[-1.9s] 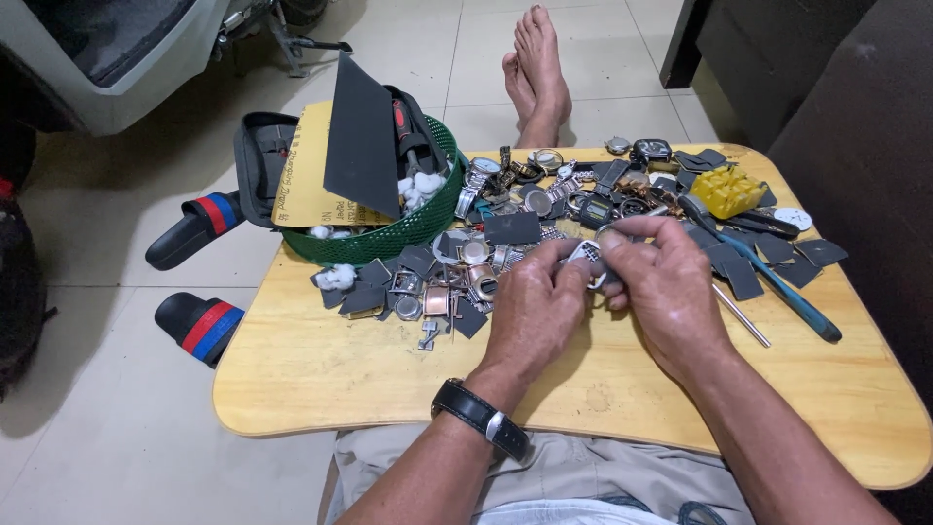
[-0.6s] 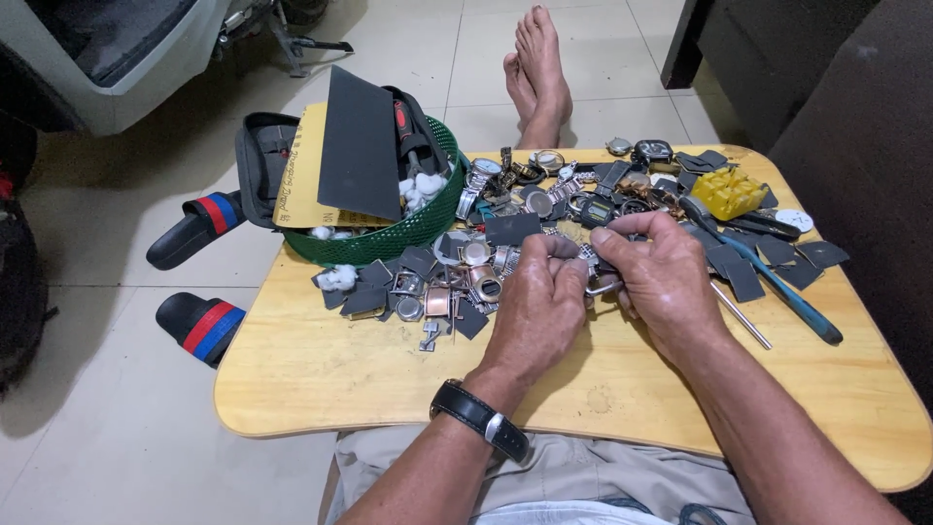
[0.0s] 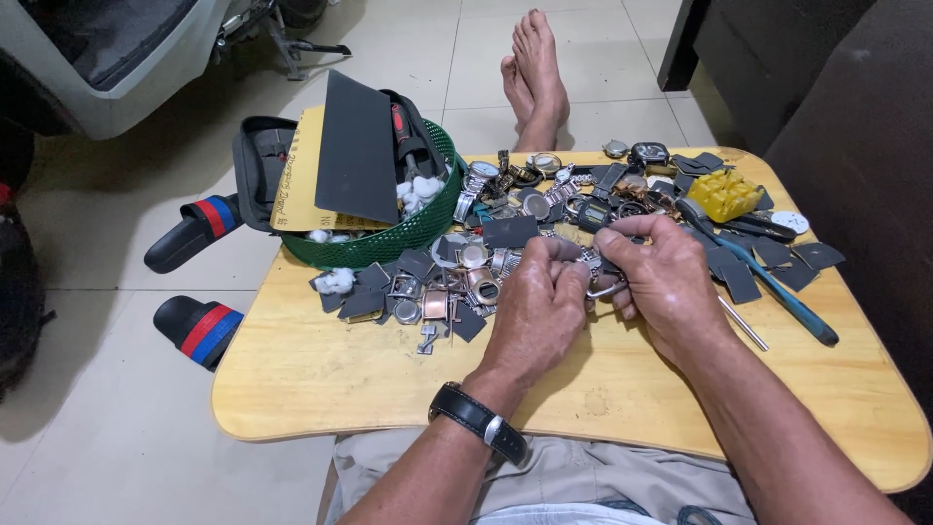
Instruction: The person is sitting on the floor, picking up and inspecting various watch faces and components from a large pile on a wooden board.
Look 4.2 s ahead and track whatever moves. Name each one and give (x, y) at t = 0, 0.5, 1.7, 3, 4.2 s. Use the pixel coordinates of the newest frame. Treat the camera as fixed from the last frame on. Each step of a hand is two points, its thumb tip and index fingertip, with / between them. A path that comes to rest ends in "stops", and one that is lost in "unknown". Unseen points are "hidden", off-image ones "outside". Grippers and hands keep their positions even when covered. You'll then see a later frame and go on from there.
left hand: (578, 270)/(577, 255) (586, 281)/(591, 253) (581, 271)/(578, 262) (581, 270)/(581, 268) (591, 280)/(592, 278)

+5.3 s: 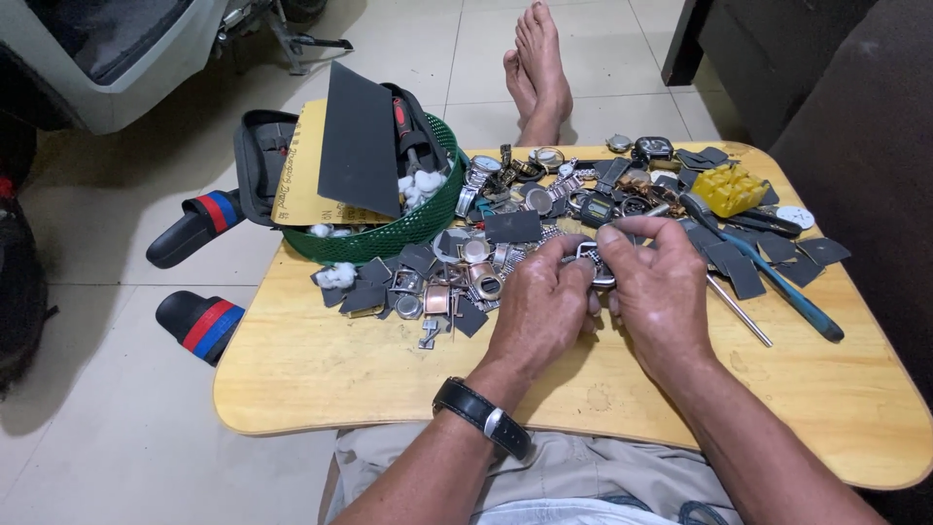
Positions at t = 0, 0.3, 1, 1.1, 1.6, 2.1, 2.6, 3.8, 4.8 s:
left hand: (580, 266)/(594, 249) (582, 268)/(596, 247) (568, 261)/(575, 224) (564, 260)/(579, 231) (568, 256)/(567, 246) (562, 263)/(565, 255) (566, 263)/(579, 260) (577, 265)/(585, 241) (571, 263)/(580, 254)
right hand: (609, 236)/(622, 225) (608, 235)/(624, 229) (588, 256)/(607, 234) (582, 255)/(602, 235) (599, 242)/(611, 228) (596, 248)/(616, 229) (595, 237)/(611, 229) (611, 226)/(626, 220) (604, 233)/(621, 222)

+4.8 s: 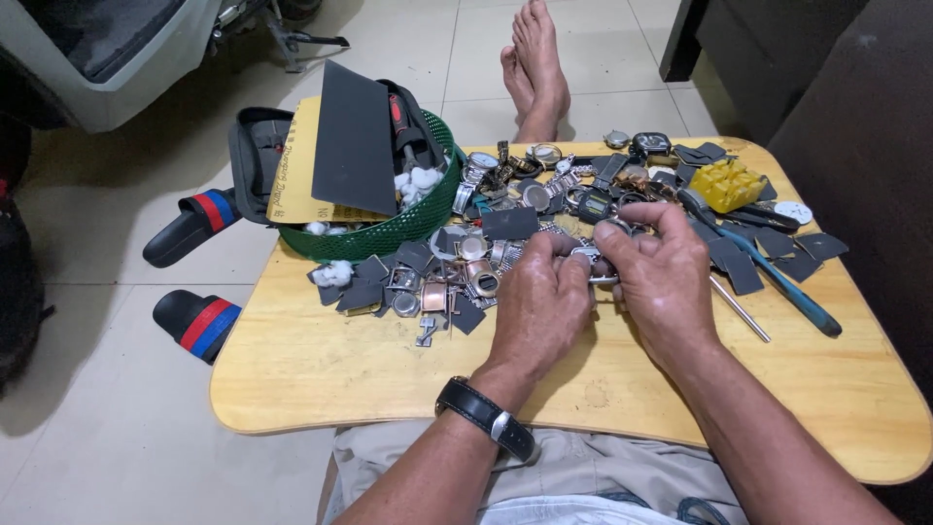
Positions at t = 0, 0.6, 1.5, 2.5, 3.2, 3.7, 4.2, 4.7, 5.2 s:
silver rectangular watch case: (596, 264) (591, 264) (597, 265) (590, 274) (596, 279) (604, 273) (600, 275) (593, 261) (618, 273)
left hand: (569, 259)/(578, 250) (565, 258)/(569, 248) (567, 253)/(578, 249) (561, 250)/(561, 231) (572, 255)/(569, 235) (576, 262)/(577, 245) (573, 261)/(566, 236) (569, 257)/(565, 236) (594, 267)/(597, 251)
right hand: (603, 228)/(619, 217) (601, 239)/(617, 222) (608, 225)/(621, 216) (587, 244)/(606, 226) (590, 242)/(608, 226) (596, 237)/(615, 227) (600, 238)/(615, 231) (602, 234)/(611, 219) (621, 229)/(616, 222)

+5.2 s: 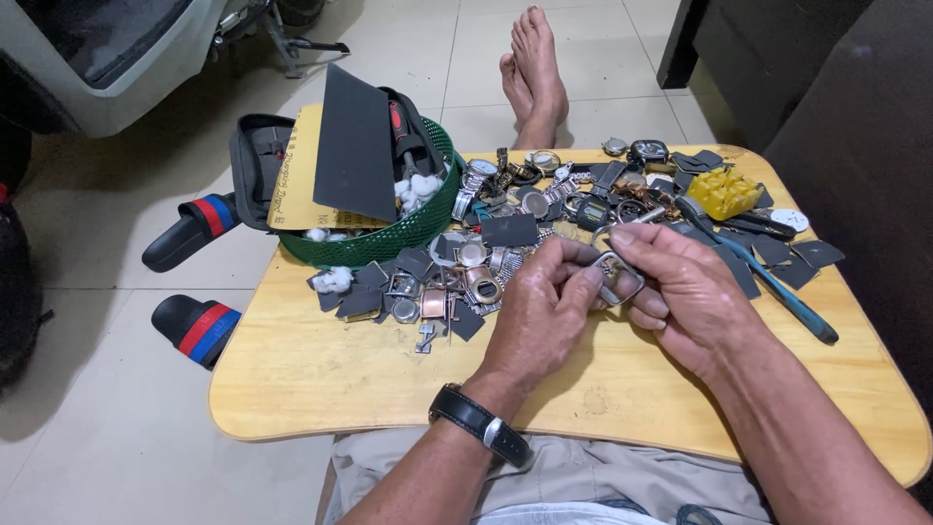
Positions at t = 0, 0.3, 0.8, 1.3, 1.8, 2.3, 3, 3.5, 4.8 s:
silver rectangular watch case: (617, 279) (600, 270) (607, 289) (600, 273) (599, 276) (600, 276) (583, 266) (595, 274) (579, 268)
left hand: (593, 273)/(596, 257) (578, 261)/(581, 249) (584, 268)/(587, 258) (580, 267)/(587, 261) (577, 261)/(576, 252) (573, 260)/(575, 253) (573, 260)/(569, 236) (577, 269)/(589, 254) (567, 262)/(575, 247)
right hand: (620, 235)/(614, 228) (615, 245)/(614, 228) (597, 236)/(609, 227) (603, 238)/(622, 225) (596, 238)/(613, 228) (601, 241)/(617, 225) (601, 257)/(622, 232) (614, 238)/(627, 226) (593, 253)/(606, 235)

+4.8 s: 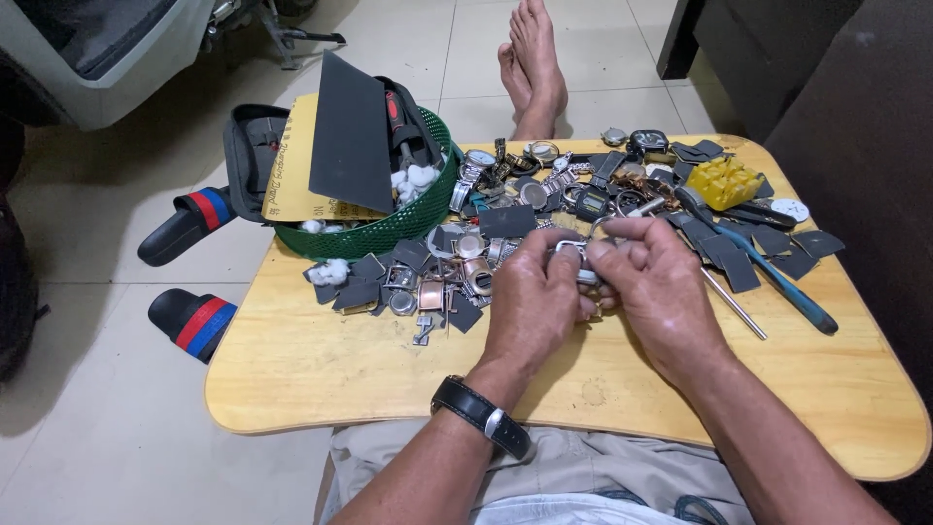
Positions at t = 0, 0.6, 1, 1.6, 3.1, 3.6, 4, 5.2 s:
left hand: (565, 254)/(573, 239) (572, 253)/(575, 259) (570, 255)/(576, 255) (575, 258)/(578, 238) (566, 261)/(566, 248) stops
right hand: (592, 245)/(605, 227) (608, 232)/(622, 218) (602, 234)/(616, 219) (611, 221)/(622, 211) (593, 225)/(616, 218) (591, 237)/(606, 222) (601, 236)/(614, 222) (595, 236)/(617, 221)

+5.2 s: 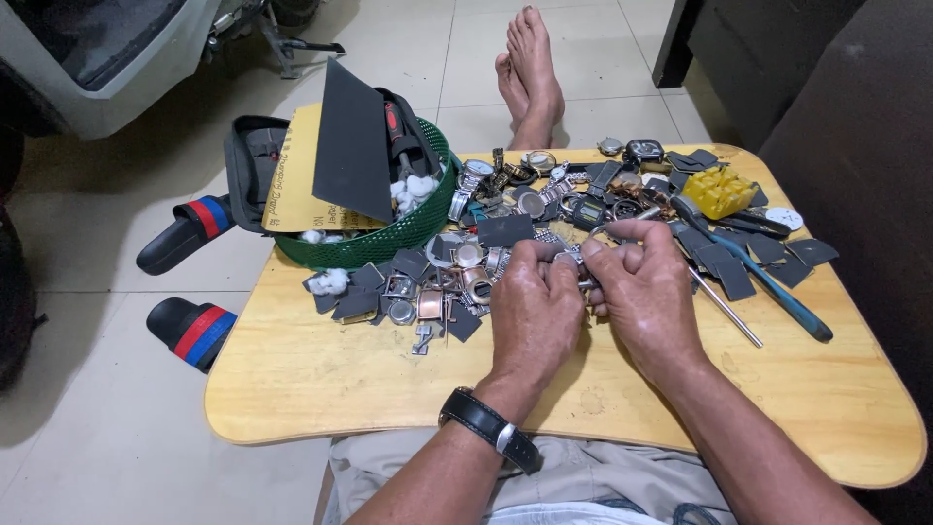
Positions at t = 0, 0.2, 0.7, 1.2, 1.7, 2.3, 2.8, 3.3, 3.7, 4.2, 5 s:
left hand: (555, 265)/(561, 255) (570, 269)/(573, 263) (564, 263)/(569, 257) (565, 267)/(570, 260) (567, 261)/(562, 245) (576, 267)/(579, 252) (556, 261)/(554, 252) (568, 266)/(570, 250) (567, 268)/(576, 258) (556, 265)/(561, 261) (569, 268)/(574, 261)
right hand: (590, 246)/(613, 230) (601, 232)/(618, 224) (593, 239)/(602, 233) (605, 233)/(614, 226) (599, 241)/(613, 229) (614, 231)/(624, 221) (591, 257)/(607, 239) (613, 241)/(627, 230) (611, 242)/(624, 231) (589, 265)/(612, 245) (616, 239)/(629, 230)

